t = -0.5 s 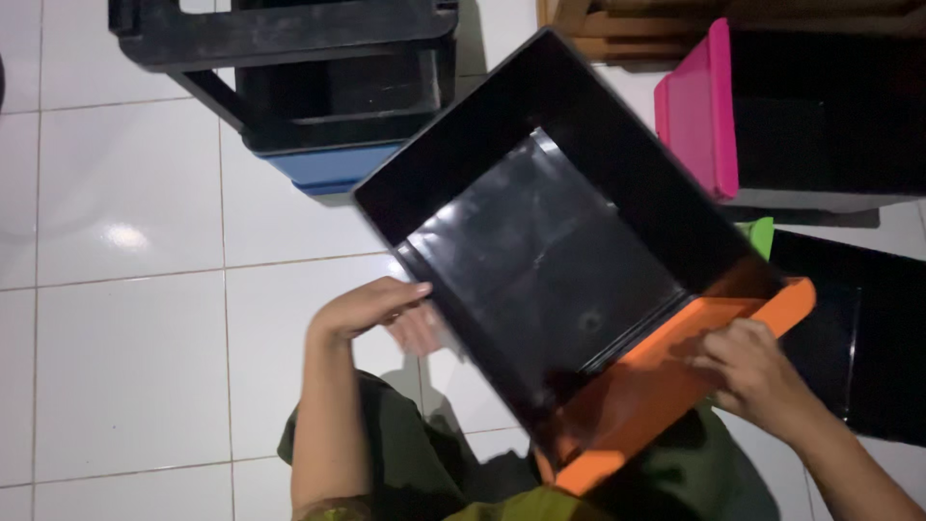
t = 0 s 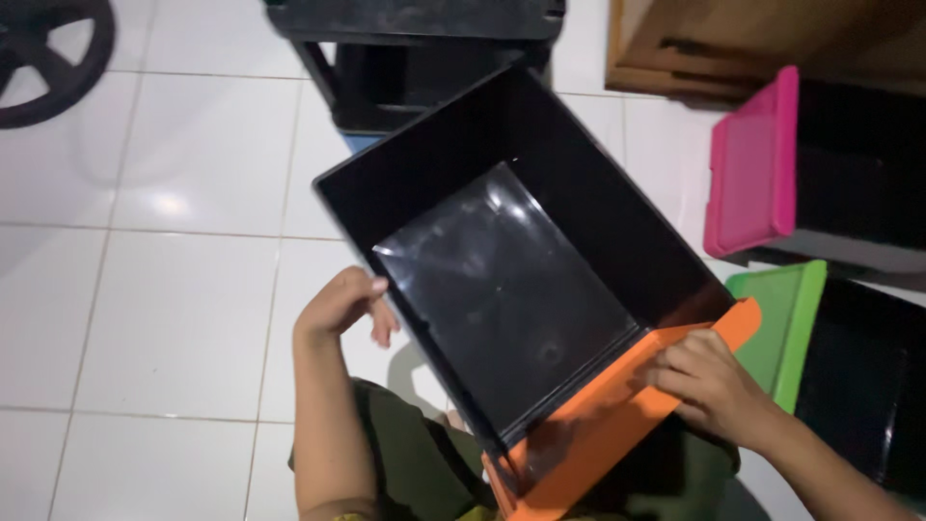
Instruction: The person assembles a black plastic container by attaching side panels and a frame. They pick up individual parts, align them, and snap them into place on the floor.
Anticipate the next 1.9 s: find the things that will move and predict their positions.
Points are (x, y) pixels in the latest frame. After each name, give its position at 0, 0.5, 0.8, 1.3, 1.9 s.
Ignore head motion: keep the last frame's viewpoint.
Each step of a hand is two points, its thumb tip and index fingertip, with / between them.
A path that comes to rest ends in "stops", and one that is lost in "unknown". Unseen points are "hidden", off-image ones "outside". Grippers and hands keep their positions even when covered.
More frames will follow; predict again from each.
black drawer with orange front: (524, 287) (495, 227) (475, 222) (439, 193) (435, 181)
left hand: (382, 280)/(384, 321) (350, 192)/(365, 207) (335, 161)/(345, 141) (303, 100)/(321, 86) (310, 151)/(299, 121)
right hand: (674, 397)/(644, 377) (607, 358)/(591, 328) (553, 355)/(539, 323) (483, 340)/(469, 305) (476, 328)/(460, 293)

